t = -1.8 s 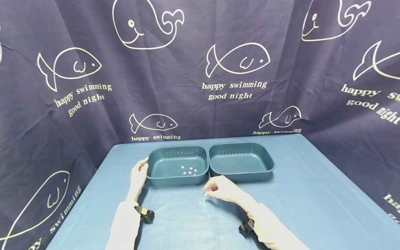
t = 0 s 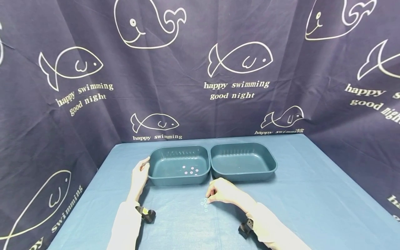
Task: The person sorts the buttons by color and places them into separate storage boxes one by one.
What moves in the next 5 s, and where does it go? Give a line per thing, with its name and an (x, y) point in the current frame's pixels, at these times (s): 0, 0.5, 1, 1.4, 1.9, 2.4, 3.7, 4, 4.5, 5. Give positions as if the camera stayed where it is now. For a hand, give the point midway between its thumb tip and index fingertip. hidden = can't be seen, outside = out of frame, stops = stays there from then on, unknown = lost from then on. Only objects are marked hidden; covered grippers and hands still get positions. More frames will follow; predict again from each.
light blue button: (208, 201) (208, 201) (208, 200) (209, 197) (211, 184) (216, 175) (231, 163) (234, 162) (236, 161) (234, 166)
right hand: (211, 201) (212, 200) (212, 200) (213, 196) (215, 184) (219, 175) (235, 163) (238, 162) stops

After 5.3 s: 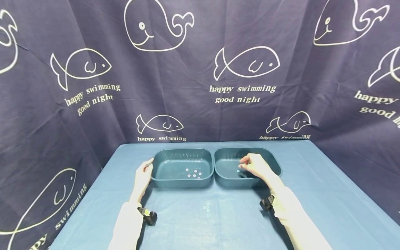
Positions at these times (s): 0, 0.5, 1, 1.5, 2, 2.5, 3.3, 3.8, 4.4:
right hand: (245, 165) (240, 166) (231, 170) (223, 176) (216, 185) (212, 192) (212, 200) (212, 205) (212, 206)

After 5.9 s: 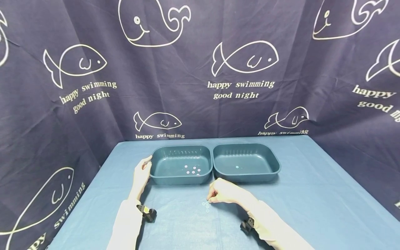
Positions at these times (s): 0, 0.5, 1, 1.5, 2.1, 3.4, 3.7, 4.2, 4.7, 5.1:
light blue button: (208, 201) (208, 199) (209, 192) (213, 181) (225, 169) (245, 159) (246, 160) (243, 170) stops
right hand: (213, 203) (212, 201) (214, 195) (217, 183) (228, 170) (249, 160) (251, 160) (251, 160) (247, 162) (239, 164)

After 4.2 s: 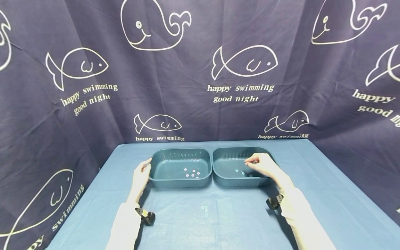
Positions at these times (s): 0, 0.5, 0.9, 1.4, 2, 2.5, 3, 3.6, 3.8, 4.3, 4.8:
right hand: (250, 164) (246, 165) (238, 167) (228, 171) (220, 180) (213, 190) (210, 198) (211, 207) (211, 208) stops

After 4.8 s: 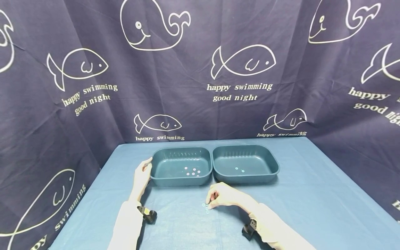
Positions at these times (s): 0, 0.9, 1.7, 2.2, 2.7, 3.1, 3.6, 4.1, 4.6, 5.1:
light blue button: (208, 205) (207, 205) (209, 204) (208, 201) (211, 189) (216, 179) (225, 171) (232, 168) (237, 167) (243, 165)
right hand: (212, 207) (212, 208) (213, 206) (211, 199) (215, 188) (220, 178) (229, 170) (236, 167) (242, 165) (248, 165)

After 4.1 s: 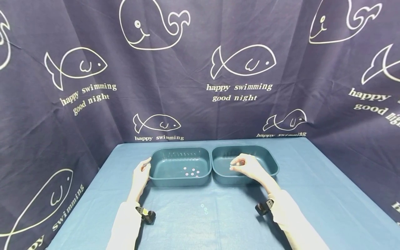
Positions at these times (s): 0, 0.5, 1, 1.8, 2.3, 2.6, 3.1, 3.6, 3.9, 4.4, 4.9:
light blue button: (231, 169) (237, 167) (242, 166) (248, 166) (247, 173) stops
right hand: (235, 167) (241, 166) (247, 165) (252, 164) (253, 164) (253, 164) (250, 162) (238, 165) (232, 169) (222, 178) (213, 192)

